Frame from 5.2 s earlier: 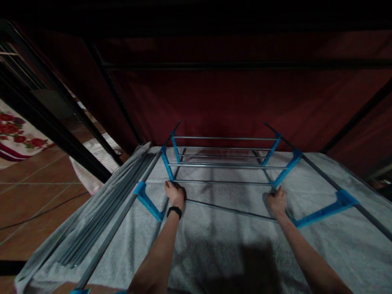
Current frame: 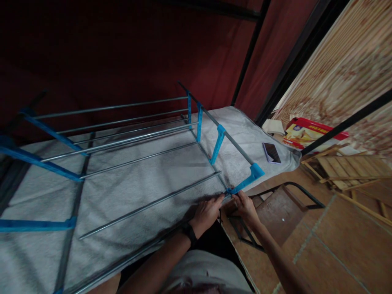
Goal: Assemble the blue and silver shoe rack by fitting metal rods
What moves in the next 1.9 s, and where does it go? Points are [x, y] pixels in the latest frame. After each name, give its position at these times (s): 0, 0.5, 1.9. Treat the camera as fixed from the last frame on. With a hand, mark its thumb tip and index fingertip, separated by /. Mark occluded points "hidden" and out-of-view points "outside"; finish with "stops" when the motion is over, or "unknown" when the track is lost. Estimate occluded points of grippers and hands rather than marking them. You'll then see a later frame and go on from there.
silver metal rod: [162, 238] [154, 245] [152, 250]

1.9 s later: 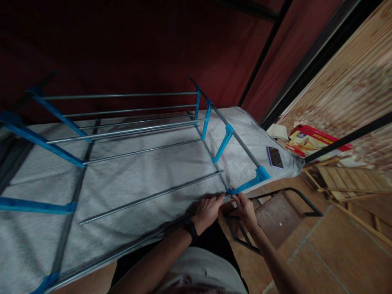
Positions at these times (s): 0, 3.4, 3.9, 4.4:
right hand: [235, 197]/[235, 203] [229, 205]/[229, 199] stops

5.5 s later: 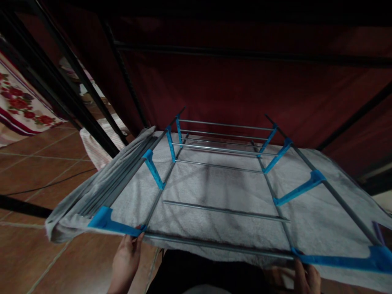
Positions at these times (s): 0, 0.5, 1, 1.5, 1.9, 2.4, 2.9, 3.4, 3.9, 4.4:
silver metal rod: [223, 211] [223, 211] [223, 211] [221, 210] [213, 194] [210, 199] [219, 192] [231, 178] [238, 167] [246, 154]
left hand: [142, 235]/[141, 233] [157, 255]/[161, 251] [194, 215]/[202, 205] [195, 213]/[207, 207] [189, 202]/[196, 198] [189, 204]/[194, 200] [194, 200]/[197, 195] [200, 188]/[209, 181] [194, 178]/[201, 168] [180, 164]/[181, 156]

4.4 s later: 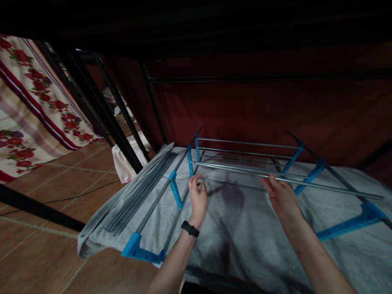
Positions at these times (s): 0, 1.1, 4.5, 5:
silver metal rod: [273, 177] [262, 167] [277, 197] [287, 195]
silver metal rod: hidden hidden [143, 180] [193, 190]
left hand: [201, 183]/[202, 176] [190, 159]/[189, 154] [124, 232]/[121, 246] unknown
right hand: [271, 176]/[275, 181] [261, 164]/[266, 173] [282, 187]/[283, 191] [284, 188]/[285, 188]

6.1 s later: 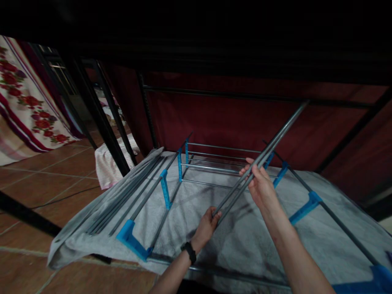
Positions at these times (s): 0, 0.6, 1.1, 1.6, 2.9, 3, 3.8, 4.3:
silver metal rod: [259, 166] [240, 163] [235, 167] [234, 162] [235, 166] [236, 167] [234, 168] [271, 168]
silver metal rod: [254, 164] [236, 163] [229, 168] [229, 162] [227, 167] [228, 168] [225, 168] [228, 149]
right hand: [253, 164]/[249, 161] [230, 168]/[228, 166] [226, 172]/[221, 170] [227, 173]/[222, 172] [227, 184]/[221, 180] [227, 184]/[222, 180] [226, 183]/[221, 180] [253, 175]/[250, 170]

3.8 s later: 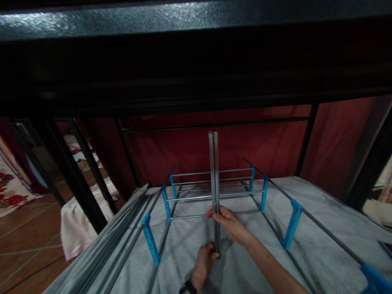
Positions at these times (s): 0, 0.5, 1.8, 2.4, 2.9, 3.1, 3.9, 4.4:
silver metal rod: [217, 196] [245, 191] [218, 260] [215, 244] stops
silver metal rod: [213, 196] [212, 175] [218, 229] [218, 231] [226, 236] [225, 224] [227, 213] [235, 194]
left hand: [217, 258]/[215, 257] [214, 249]/[215, 248] [182, 285]/[181, 281] [184, 284]/[183, 280] [185, 278]/[185, 274] [175, 256]/[182, 244] [170, 225]/[164, 215] [168, 202]/[165, 195]
right hand: [214, 215]/[209, 212] [236, 199]/[233, 194] [222, 246]/[223, 257] [227, 258]/[228, 259] [237, 222]/[236, 221] [238, 216]/[237, 217] [223, 212]/[226, 211] [228, 193]/[229, 192]

